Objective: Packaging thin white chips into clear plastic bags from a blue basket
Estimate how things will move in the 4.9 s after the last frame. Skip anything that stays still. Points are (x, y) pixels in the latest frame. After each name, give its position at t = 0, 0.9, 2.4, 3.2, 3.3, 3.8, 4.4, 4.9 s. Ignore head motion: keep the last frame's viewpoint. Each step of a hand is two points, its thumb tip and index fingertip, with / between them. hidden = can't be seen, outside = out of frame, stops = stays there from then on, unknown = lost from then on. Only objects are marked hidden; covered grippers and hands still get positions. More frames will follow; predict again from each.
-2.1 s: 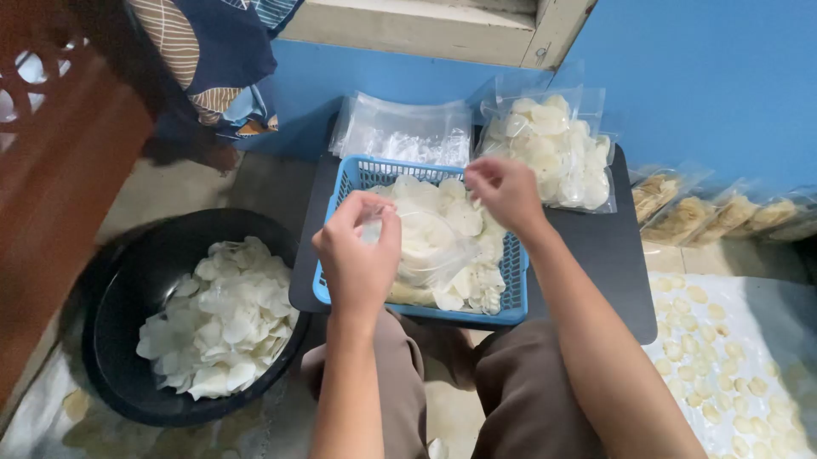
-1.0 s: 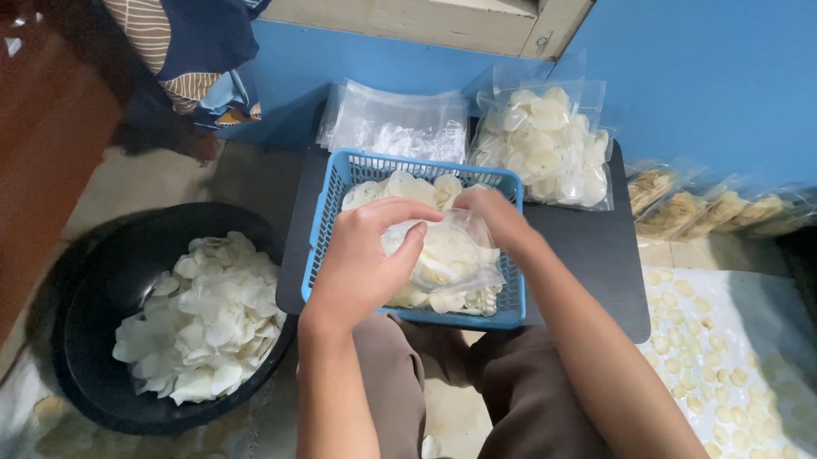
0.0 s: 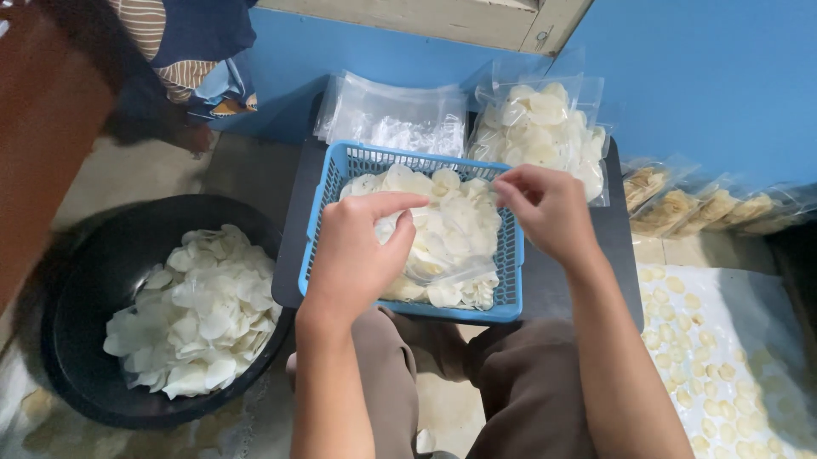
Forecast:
clear plastic bag of chips: (444, 245) (450, 242) (445, 225) (446, 226) (445, 228) (444, 227) (444, 231) (430, 247)
speckled white chip: hidden hidden hidden hidden hidden (500, 149) (452, 195) hidden
left hand: (401, 220)/(431, 205) (413, 217)/(440, 205) (408, 213)/(430, 187) (405, 213)/(429, 186) (404, 214)/(428, 187) (406, 214)/(427, 189) (413, 221)/(425, 191) (415, 219)/(439, 192)
right hand: (495, 187)/(492, 184) (536, 160)/(548, 143) (514, 180)/(519, 172) (465, 228)/(469, 218) (457, 244)/(465, 227) (508, 157)/(521, 146) (467, 191)/(473, 190) (434, 218)/(428, 230)

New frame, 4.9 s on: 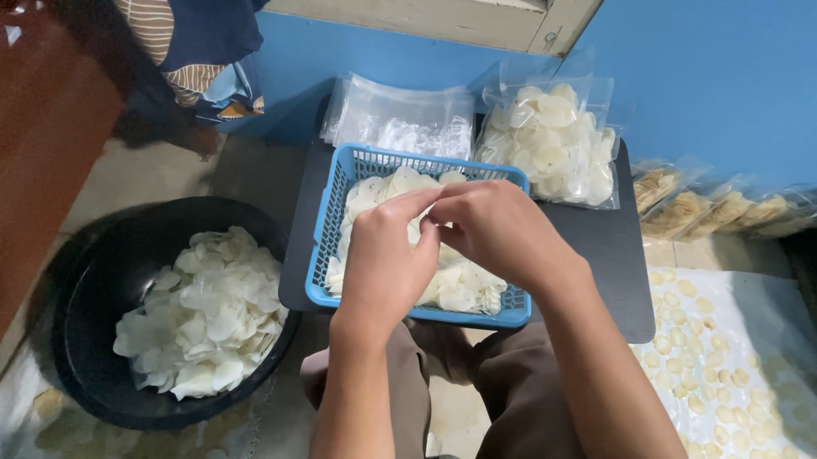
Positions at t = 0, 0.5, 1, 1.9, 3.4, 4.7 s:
clear plastic bag of chips: (440, 249) (448, 242) (452, 245) (461, 259) (458, 263) (469, 233)
left hand: (425, 221)/(449, 194) (422, 221)/(447, 191) (429, 225)/(448, 197) (438, 229)/(459, 197) (440, 232)/(461, 200) (420, 227)/(448, 190)
right hand: (444, 220)/(438, 231) (449, 211)/(436, 201) (469, 220)/(463, 225) (453, 239)/(453, 230) (446, 243)/(443, 241) (466, 227)/(472, 220)

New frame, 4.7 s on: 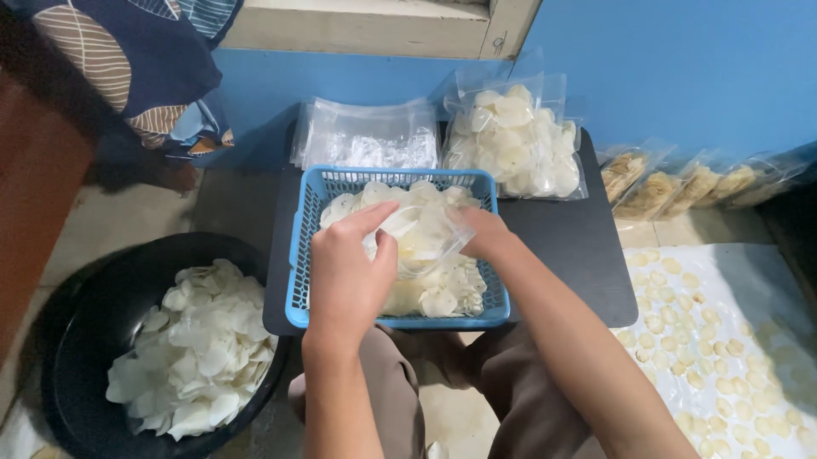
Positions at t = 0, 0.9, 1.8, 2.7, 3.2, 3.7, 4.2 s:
clear plastic bag of chips: (424, 238) (424, 241) (415, 266) (401, 227) (385, 222) (400, 232) (416, 253)
thin white chip: hidden hidden hidden hidden hidden (469, 218) (428, 209)
left hand: (376, 238)/(400, 200) (392, 239)/(410, 208) (401, 234)/(414, 213) (351, 222)/(357, 185) (342, 221)/(351, 183) (358, 233)/(373, 194) (392, 243)/(414, 207)
right hand: (441, 231)/(447, 224) (467, 214)/(460, 199) (430, 268)/(441, 258) (457, 189)/(462, 209) (431, 268)/(430, 261) (478, 207)/(474, 205) (438, 234)/(433, 247)

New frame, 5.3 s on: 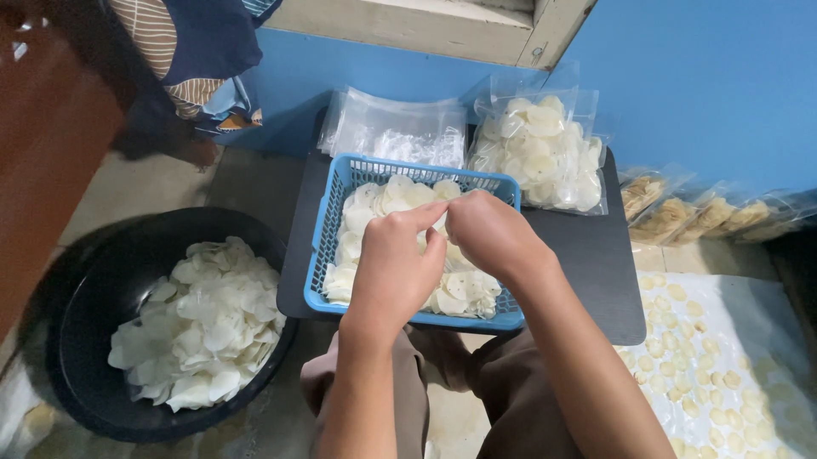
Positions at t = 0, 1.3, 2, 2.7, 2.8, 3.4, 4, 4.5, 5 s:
clear plastic bag of chips: (451, 252) (434, 216) (467, 246) (470, 253) (472, 256) (448, 227) (436, 225) (453, 240) (443, 259)
thin white chip: hidden hidden (481, 222) (466, 216) (464, 220) hidden hidden hidden hidden
left hand: (428, 234)/(449, 203) (392, 216)/(405, 179) (437, 234)/(456, 204) (443, 236)/(461, 209) (441, 237)/(460, 209) (410, 218)/(424, 186) (391, 220)/(412, 187) (409, 230)/(431, 196) (421, 237)/(436, 208)
right hand: (466, 219)/(474, 243) (456, 284)/(457, 276) (489, 227)/(492, 234) (484, 233)/(485, 233) (473, 235)/(479, 236) (486, 161)/(483, 164) (462, 257)/(471, 243) (495, 209)/(495, 197) (438, 228)/(431, 224)

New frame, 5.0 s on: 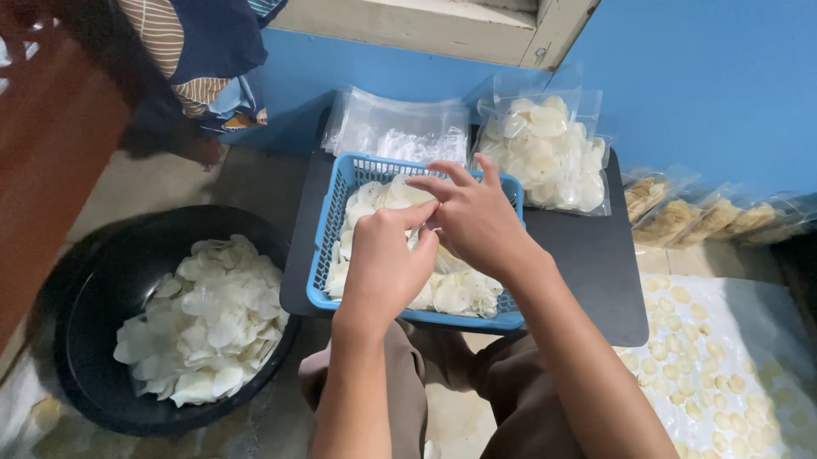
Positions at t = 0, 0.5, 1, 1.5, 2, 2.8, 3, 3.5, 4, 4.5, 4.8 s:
clear plastic bag of chips: (444, 255) (444, 254) (453, 237) (458, 233) (461, 236) (465, 236) (467, 244) (468, 248) (464, 230) (465, 240) (461, 241)
thin white chip: hidden hidden hidden hidden (487, 195) (482, 205) (459, 217) (455, 214) hidden hidden hidden
left hand: (422, 233)/(438, 204) (418, 232)/(437, 205) (414, 231)/(438, 202) (416, 229)/(440, 204) (420, 231)/(443, 206) (424, 227)/(443, 199) (437, 229)/(453, 203) (436, 231)/(454, 206) (419, 228)/(438, 202) (424, 237)/(449, 210) (424, 236)/(448, 210)
right hand: (440, 225)/(433, 221) (438, 228)/(435, 231) (474, 239)/(481, 233) (481, 223)/(474, 200) (505, 228)/(502, 189) (497, 206)/(488, 199) (479, 207)/(480, 217) (474, 223)/(471, 230) (476, 181)/(470, 180) (460, 247)/(463, 224) (469, 229)/(480, 237)

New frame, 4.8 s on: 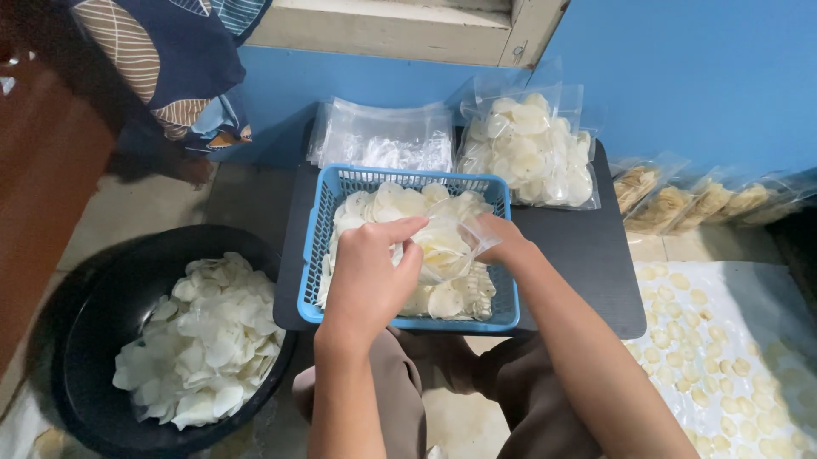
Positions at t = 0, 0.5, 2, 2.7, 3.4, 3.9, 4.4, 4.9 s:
clear plastic bag of chips: (443, 247) (443, 246) (437, 262) (428, 238) (445, 235) (462, 240) (463, 271) (457, 278)
left hand: (405, 244)/(429, 217) (401, 247)/(426, 218) (409, 244)/(433, 217) (379, 225)/(399, 194) (468, 251)/(455, 225) (485, 288)/(468, 209) (474, 325)/(474, 255) (467, 326)/(461, 245)
right hand: (461, 232)/(473, 239) (472, 238)/(479, 235) (459, 264)/(457, 246) (473, 235)/(468, 157) (493, 216)/(477, 162) (544, 201)/(583, 118) (487, 309)/(470, 250) (458, 327)/(436, 270)

